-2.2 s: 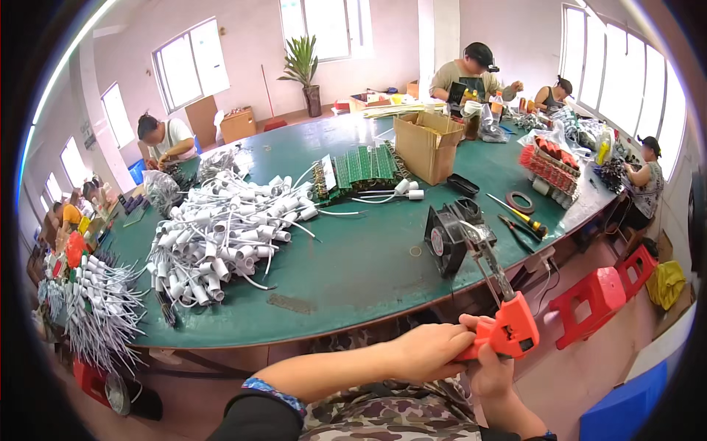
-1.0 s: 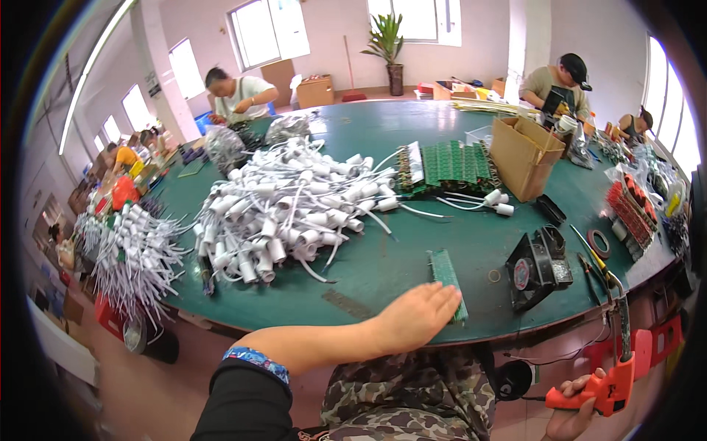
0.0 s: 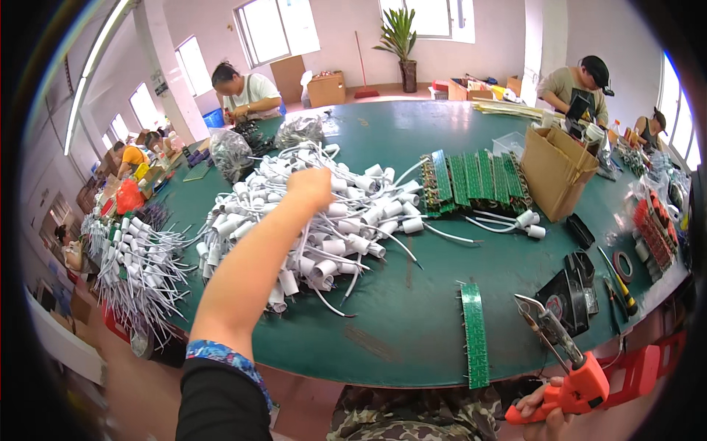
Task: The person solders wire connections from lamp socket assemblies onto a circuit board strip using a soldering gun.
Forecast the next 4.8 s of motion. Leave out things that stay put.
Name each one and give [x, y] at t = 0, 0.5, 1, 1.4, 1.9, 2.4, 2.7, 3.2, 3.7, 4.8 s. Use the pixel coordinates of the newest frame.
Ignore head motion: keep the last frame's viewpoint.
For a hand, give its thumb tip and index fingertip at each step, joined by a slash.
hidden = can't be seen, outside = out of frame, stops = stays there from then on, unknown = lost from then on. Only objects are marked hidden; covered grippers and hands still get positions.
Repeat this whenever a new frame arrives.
orange soldering gun: [581, 383] [573, 389] [562, 384] [563, 378] [554, 373] [547, 349] [532, 346] [518, 343] [515, 345] [514, 347]
white lamp socket with wire: hidden [420, 282] [438, 306] [457, 287] [427, 305] [422, 305] [430, 299] stops
left hand: [330, 200]/[320, 185] [411, 292]/[425, 267] [434, 316]/[448, 294] [454, 295]/[466, 272] [434, 315]/[437, 295] [432, 303]/[432, 299] [439, 301]/[440, 297] [437, 304]/[440, 300] stops
right hand: [555, 418]/[549, 375] [555, 415]/[550, 383] [544, 414]/[539, 381] [542, 406]/[538, 375] [537, 403]/[530, 375] [531, 380]/[531, 349] [512, 377]/[517, 348] [506, 368]/[508, 347] [497, 373]/[505, 347] [497, 375]/[508, 339]

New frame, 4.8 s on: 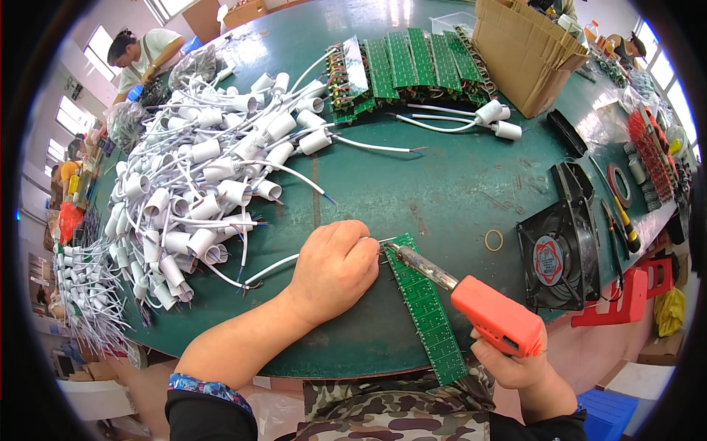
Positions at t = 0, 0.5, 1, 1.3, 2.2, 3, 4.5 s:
orange soldering gun: [490, 313] [495, 313] [507, 315] [507, 316] [508, 320] [494, 309] [511, 313]
right hand: [470, 352]/[481, 303] [474, 353]/[483, 308] [487, 352]/[493, 311] [488, 354]/[494, 314] [479, 359]/[498, 314] [470, 348]/[487, 300] [490, 350]/[494, 313]

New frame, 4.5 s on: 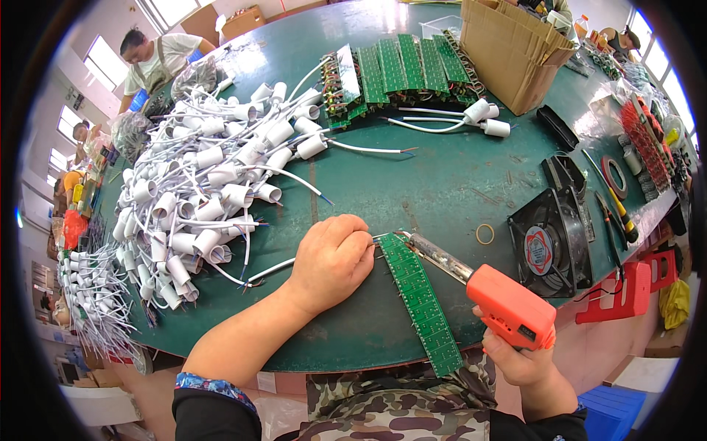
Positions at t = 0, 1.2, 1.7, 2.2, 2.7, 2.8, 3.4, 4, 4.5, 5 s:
orange soldering gun: [504, 303] [499, 304] [498, 306] [491, 302] [486, 300] [486, 300] [489, 300] [489, 299] [508, 301] [500, 303]
white lamp socket with wire: [355, 246] [358, 248] [357, 247] [359, 245] [361, 245] [360, 245] [365, 242] stops
right hand: [485, 341]/[487, 304] [474, 347]/[488, 297] [474, 349]/[489, 299] [470, 342]/[482, 294] [468, 341]/[480, 294] [468, 341]/[480, 294] [469, 342]/[482, 294] [470, 339]/[482, 293] [487, 336]/[488, 306] [483, 339]/[488, 301]

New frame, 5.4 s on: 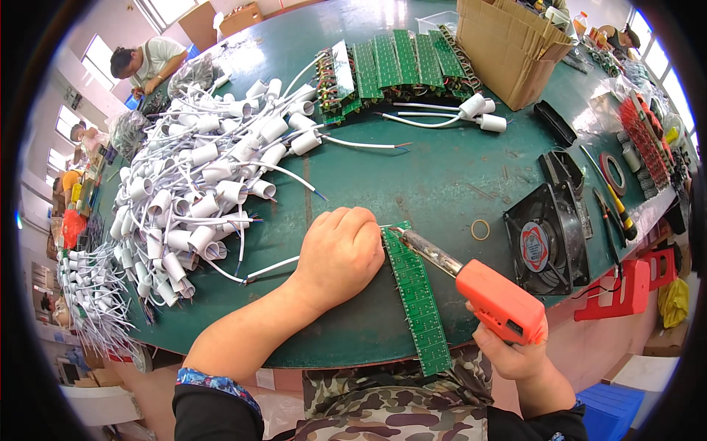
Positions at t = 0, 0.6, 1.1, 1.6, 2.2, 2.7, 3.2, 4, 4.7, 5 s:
orange soldering gun: [493, 298] [492, 296] [490, 295] [485, 293] [505, 294] [504, 299] [511, 303] [522, 318] [558, 338] [557, 333]
white lamp socket with wire: [362, 237] [367, 235] [367, 235] [366, 234] [367, 234] [366, 234] [364, 234] [344, 240] [406, 209] [395, 203]
left hand: [371, 238]/[370, 237] [375, 237]/[375, 234] [375, 235]/[376, 232] [374, 236]/[375, 233] [374, 235]/[375, 234] [374, 234]/[375, 234] [374, 233]/[374, 234] [346, 256]/[342, 229] [399, 233]/[421, 223] [389, 195]/[409, 181]
right hand: [477, 335]/[482, 296] [477, 332]/[485, 289] [477, 330]/[483, 296] [466, 336]/[479, 290] [486, 330]/[490, 299] [485, 334]/[491, 298] [489, 339]/[496, 302] [500, 354]/[507, 320] [530, 366]/[536, 336] [530, 365]/[537, 331]

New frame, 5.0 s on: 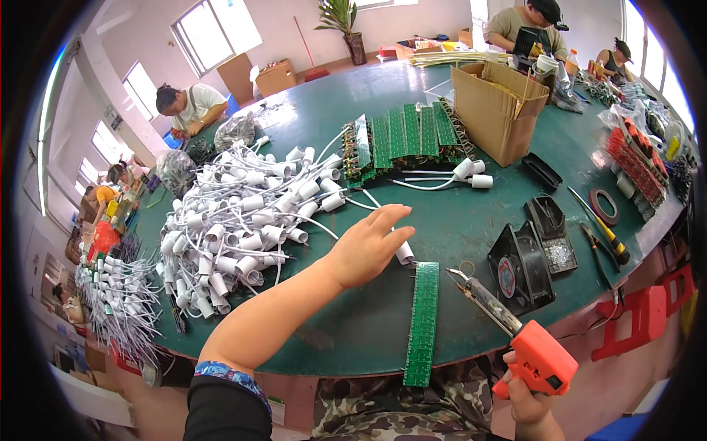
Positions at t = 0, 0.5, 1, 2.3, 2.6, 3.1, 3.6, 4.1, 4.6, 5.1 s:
orange soldering gun: [539, 353] [539, 352] [537, 355] [549, 368] [543, 366] [516, 363] [493, 350] [503, 354] [491, 343] [480, 342]
white lamp socket with wire: [403, 252] [403, 252] [403, 252] [403, 252] [372, 268] [374, 262] stops
white lamp socket with wire: hidden [336, 192] [347, 192] [333, 312] [333, 312] [340, 314] [351, 309] [366, 293] [381, 284] [380, 284]
left hand: [395, 244]/[409, 233] [343, 196]/[347, 195] [353, 197]/[355, 195] [410, 349]/[445, 336] [419, 359]/[447, 333] [336, 324]/[349, 305] [357, 316]/[360, 304] [377, 301]/[377, 296] [386, 295]/[391, 290] [384, 296]/[390, 290]
right hand: [513, 382]/[521, 353] [513, 380]/[522, 350] [510, 384]/[517, 356] [509, 404]/[523, 365] [504, 403]/[518, 364] [485, 401]/[495, 364] [470, 379]/[479, 346] [478, 389]/[486, 350] [477, 379]/[482, 338] [466, 371]/[468, 343]

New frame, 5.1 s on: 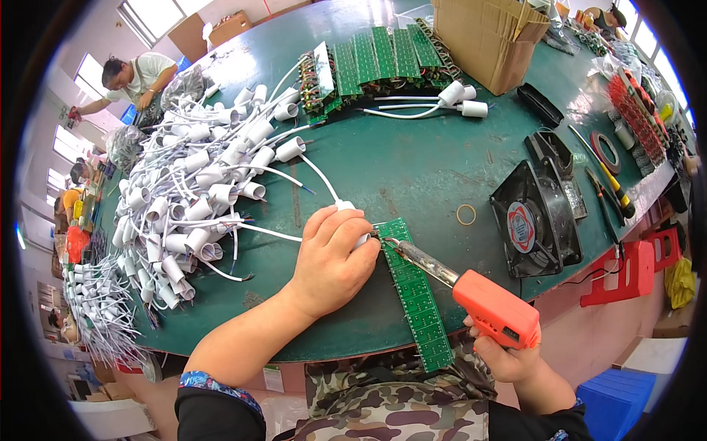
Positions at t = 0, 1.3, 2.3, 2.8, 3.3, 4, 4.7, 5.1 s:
orange soldering gun: [489, 305] [492, 309] [490, 313] [485, 313] [485, 312] [482, 313] [499, 312] [509, 323]
right hand: [474, 342]/[475, 308] [468, 350]/[481, 301] [468, 351]/[483, 304] [464, 350]/[479, 302] [463, 348]/[478, 299] [462, 347]/[477, 301] [471, 349]/[487, 305] [481, 359]/[497, 322]

